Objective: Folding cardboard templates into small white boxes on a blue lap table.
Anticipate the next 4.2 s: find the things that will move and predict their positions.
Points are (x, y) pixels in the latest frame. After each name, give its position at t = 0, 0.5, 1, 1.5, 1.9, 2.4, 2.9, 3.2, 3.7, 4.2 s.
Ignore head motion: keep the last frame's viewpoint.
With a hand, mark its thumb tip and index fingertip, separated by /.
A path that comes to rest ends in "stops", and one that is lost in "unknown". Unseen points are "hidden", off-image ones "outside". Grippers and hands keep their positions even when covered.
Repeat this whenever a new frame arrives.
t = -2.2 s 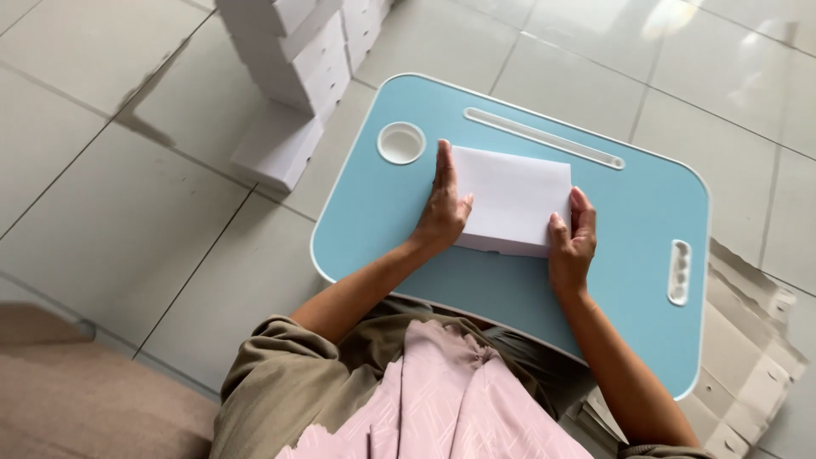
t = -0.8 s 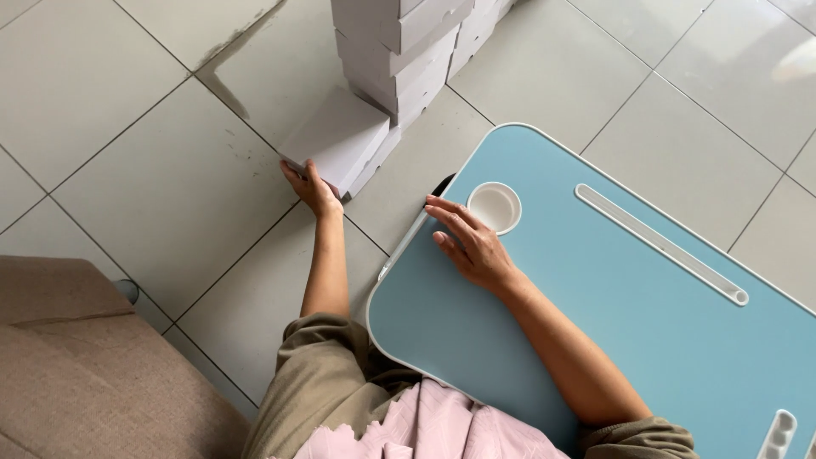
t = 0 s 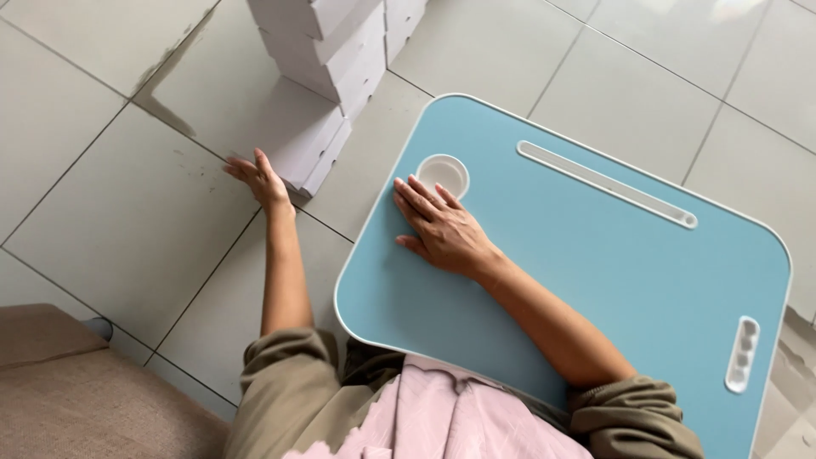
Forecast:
cardboard box template: (793, 389) (793, 389) (793, 389) (750, 397) (742, 417) (753, 423) outside outside (654, 307) (612, 278)
left hand: (255, 149)/(227, 157) (481, 273)/(481, 227) (580, 348)/(601, 304) (610, 368)/(641, 331) (613, 371)/(644, 339) (613, 369)/(645, 336) (611, 373)/(646, 341) (640, 331)/(659, 285) (515, 224)/(507, 159) (473, 386)/(503, 315)
right hand: (394, 241)/(394, 195) (522, 261)/(537, 218) (727, 337)/(745, 328) (656, 338)/(680, 339) (670, 360)/(669, 365) (676, 407)/(677, 404) outside (760, 378)/(759, 395) (539, 324)/(537, 287) (562, 357)/(588, 324)

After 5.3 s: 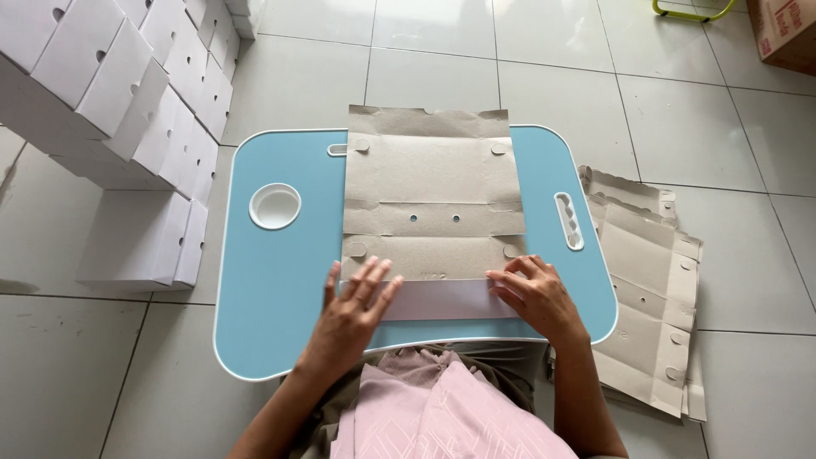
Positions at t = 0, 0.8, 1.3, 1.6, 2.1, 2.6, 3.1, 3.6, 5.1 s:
left hand: (364, 308)/(400, 279) (414, 354)/(401, 291) (438, 363)/(435, 292) (382, 320)/(413, 297) (382, 313)/(413, 292) (361, 353)/(377, 306) (348, 230)/(349, 227) (439, 243)/(439, 206) (415, 210)/(410, 175)
right hand: (495, 290)/(491, 276) (473, 346)/(493, 286) (447, 352)/(463, 287) (516, 325)/(495, 287) (504, 314)/(488, 279) (506, 334)/(495, 323) (528, 207)/(538, 185) (500, 191)/(514, 172) (439, 183)/(443, 184)

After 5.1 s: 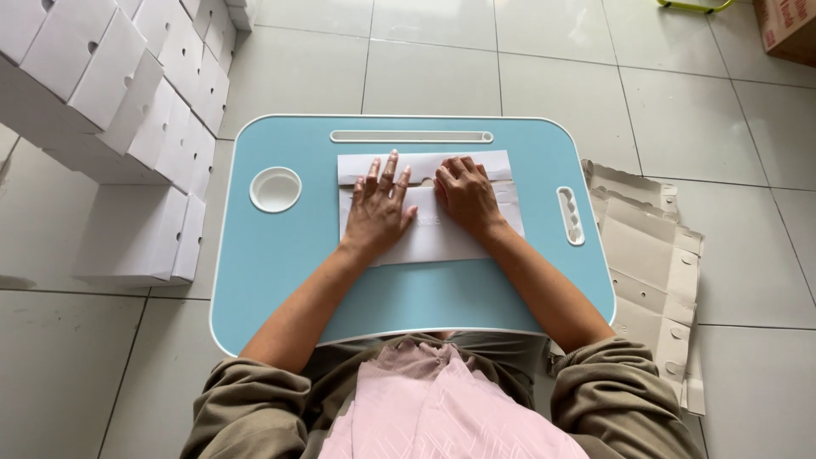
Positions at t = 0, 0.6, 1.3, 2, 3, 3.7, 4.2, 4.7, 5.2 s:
left hand: (414, 206)/(409, 171) (413, 208)/(402, 174) (427, 181)/(418, 153) (384, 179)/(375, 150) (378, 178)/(369, 151) (379, 179)/(371, 151) (433, 203)/(422, 172) (432, 203)/(421, 171) (415, 185)/(400, 154)
right hand: (438, 179)/(442, 180) (419, 185)/(430, 159) (469, 172)/(478, 148) (413, 180)/(418, 153) (453, 176)/(460, 152) (446, 178)/(459, 149) (435, 198)/(444, 164) (455, 255)/(459, 214) (451, 179)/(469, 150)

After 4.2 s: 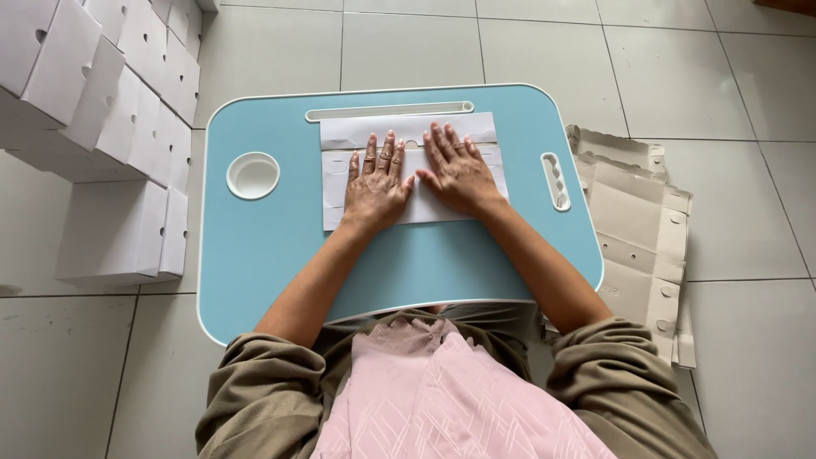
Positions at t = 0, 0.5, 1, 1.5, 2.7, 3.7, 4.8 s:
cardboard box template: (412, 170) (411, 170) (407, 164) (407, 165) (406, 163) (418, 192) (409, 192)
left hand: (414, 176)/(401, 144) (413, 176)/(401, 143) (395, 159)/(378, 127) (379, 181)/(360, 147) (375, 166)/(368, 144) (386, 269)/(391, 267) (345, 295)/(326, 254)
right hand: (416, 170)/(424, 135) (440, 227)/(441, 185) (432, 150)/(449, 119) (431, 150)/(450, 119) (432, 146)/(441, 139) (475, 259)/(474, 259) (492, 263)/(495, 229)

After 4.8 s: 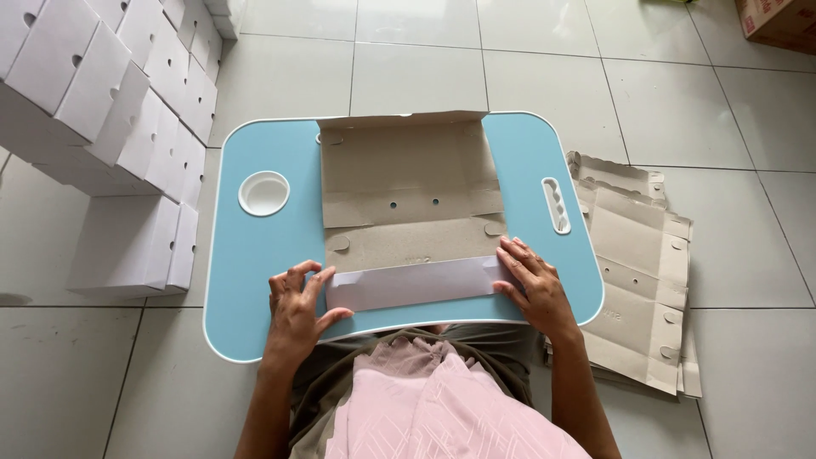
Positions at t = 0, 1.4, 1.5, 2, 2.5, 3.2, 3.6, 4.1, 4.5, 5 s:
left hand: (348, 312)/(331, 271) (398, 309)/(415, 282) (440, 333)/(445, 290) (446, 352)/(462, 298) (444, 351)/(460, 296) (362, 268)/(359, 229) (332, 239)/(319, 206) (409, 237)/(426, 214) (444, 248)/(444, 213) (445, 252)/(444, 215)
right hand: (493, 283)/(496, 250) (460, 319)/(454, 300) (457, 320)/(452, 299) (523, 247)/(525, 219) (469, 225)/(477, 190) (437, 239)/(443, 208) (435, 237)/(441, 207) (436, 236)/(441, 207) (492, 164)/(489, 146) (428, 161)/(429, 138)

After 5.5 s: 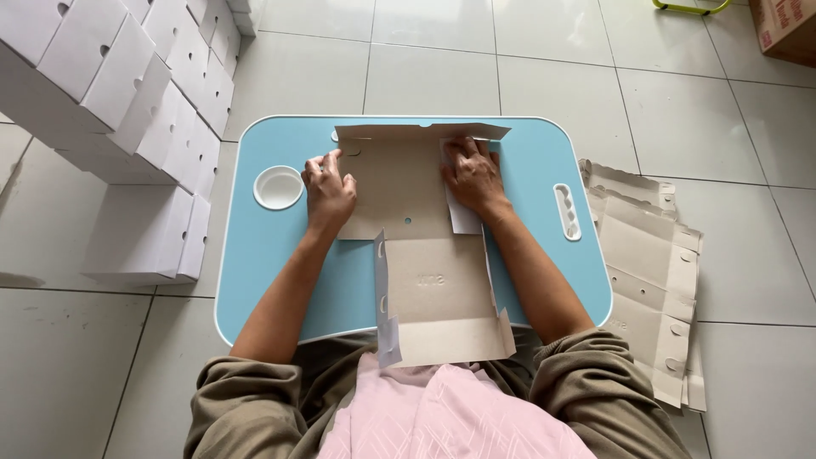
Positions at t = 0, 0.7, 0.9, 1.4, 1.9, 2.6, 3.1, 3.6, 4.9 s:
left hand: (347, 180)/(341, 152) (398, 194)/(402, 187) (395, 197)/(405, 187) (397, 192)/(404, 177) (398, 189)/(401, 176) (354, 191)/(355, 188) (395, 201)/(404, 183) (340, 153)/(317, 134) (399, 155)/(384, 126)
right hand: (440, 169)/(445, 148) (442, 160)/(446, 146) (443, 160)/(446, 147) (453, 154)/(470, 121) (439, 149)/(451, 119) (432, 152)/(442, 131) (438, 148)/(443, 129) (437, 151)/(442, 131) (432, 149)/(452, 126)

